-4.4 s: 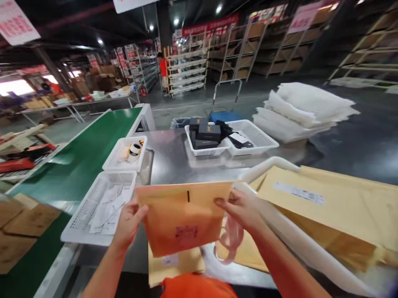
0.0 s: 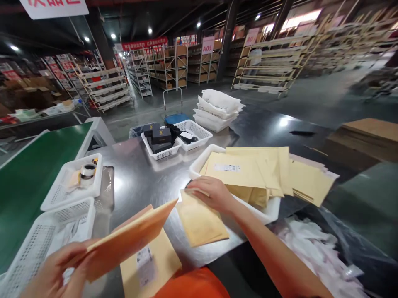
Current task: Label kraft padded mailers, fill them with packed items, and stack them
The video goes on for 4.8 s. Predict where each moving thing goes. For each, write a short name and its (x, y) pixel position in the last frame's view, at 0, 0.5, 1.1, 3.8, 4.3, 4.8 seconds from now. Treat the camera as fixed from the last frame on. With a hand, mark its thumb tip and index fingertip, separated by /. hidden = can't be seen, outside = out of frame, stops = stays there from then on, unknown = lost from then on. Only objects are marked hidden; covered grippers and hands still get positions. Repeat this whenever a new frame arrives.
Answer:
labeled kraft padded mailer: (131, 240) (248, 160) (237, 168) (239, 170) stops
labeled kraft padded mailer: (149, 263) (149, 263) (149, 263) (192, 200) (174, 215) (155, 231)
left hand: (92, 249)/(91, 242) (120, 232)/(119, 223) (122, 241)/(122, 240) unknown
right hand: (188, 194)/(184, 190) (267, 159)/(273, 156) (239, 190)/(235, 193) (166, 219)/(164, 201) (270, 179)/(264, 185) (194, 198)/(186, 193)

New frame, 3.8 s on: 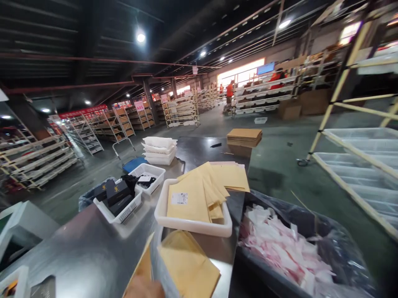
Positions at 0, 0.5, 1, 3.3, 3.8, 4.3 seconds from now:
labeled kraft padded mailer: (142, 269) outside outside (191, 196) stops
small kraft packet: (190, 267) (190, 267) hidden hidden (155, 247) (128, 288)
right hand: outside/(117, 295) (200, 199)/(201, 205) (150, 262)/(143, 260) unknown

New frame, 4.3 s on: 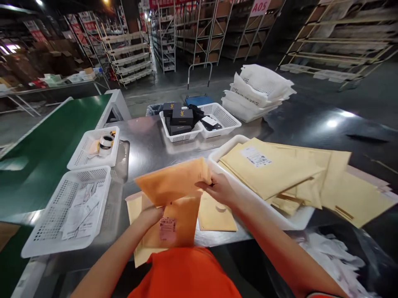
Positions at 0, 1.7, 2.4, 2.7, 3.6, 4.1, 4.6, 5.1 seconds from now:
labeled kraft padded mailer: (171, 225) (175, 207) (171, 227) (162, 225) (164, 228) (159, 208) (235, 177) (280, 159)
pink adhesive backing strips: hidden (246, 214) (208, 219) (191, 221) (234, 206) (228, 205) hidden hidden
left hand: (166, 199)/(167, 203) (160, 209)/(171, 209) (157, 208)/(162, 213) (141, 215)/(148, 209) (99, 225)/(114, 220) (120, 203)/(110, 208) unknown
right hand: (197, 180)/(202, 183) (218, 187)/(214, 166) (183, 195)/(191, 197) (204, 184)/(204, 191) (220, 187)/(204, 194) (205, 174)/(208, 168) (210, 184)/(209, 180) (303, 163)/(300, 160)

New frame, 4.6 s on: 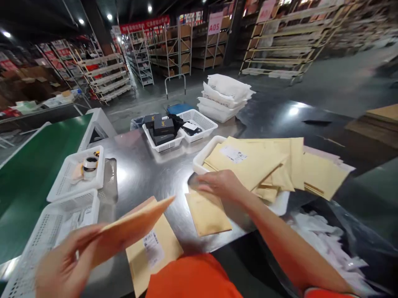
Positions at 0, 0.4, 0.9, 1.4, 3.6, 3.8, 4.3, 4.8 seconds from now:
labeled kraft padded mailer: (215, 178) (251, 152) (237, 161) stops
labeled kraft padded mailer: (154, 251) (154, 251) (154, 236) (156, 228) (156, 216) (160, 198) (125, 232) (139, 231)
small kraft packet: (208, 212) (208, 212) (203, 205) (198, 198) hidden hidden hidden hidden
pink adhesive backing strips: hidden hidden hidden (222, 208) hidden hidden (261, 170) (200, 204)
right hand: (193, 189)/(192, 185) (264, 154)/(262, 152) unknown

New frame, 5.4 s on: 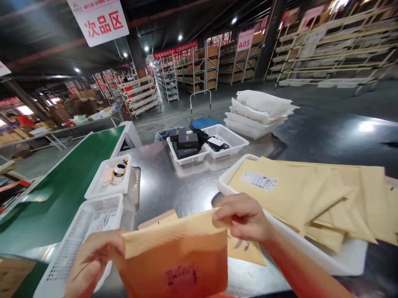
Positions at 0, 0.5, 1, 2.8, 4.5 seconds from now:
labeled kraft padded mailer: (174, 257) (169, 230) (193, 227) (278, 189) (278, 189)
labeled kraft padded mailer: (159, 220) (159, 220) (159, 220) (187, 255) (191, 215)
small kraft packet: (244, 247) (244, 247) hidden (197, 196) hidden
pink adhesive backing strips: (240, 243) (240, 208) (254, 219) (234, 210) hidden
left hand: (106, 255)/(118, 256) (161, 236)/(167, 230) (170, 232)/(174, 221) (184, 231)/(187, 231) (171, 236)/(176, 225)
right hand: (229, 232)/(214, 225) (182, 234)/(180, 214) (207, 224)/(203, 217) (220, 191)/(227, 194) (179, 219)/(184, 226)

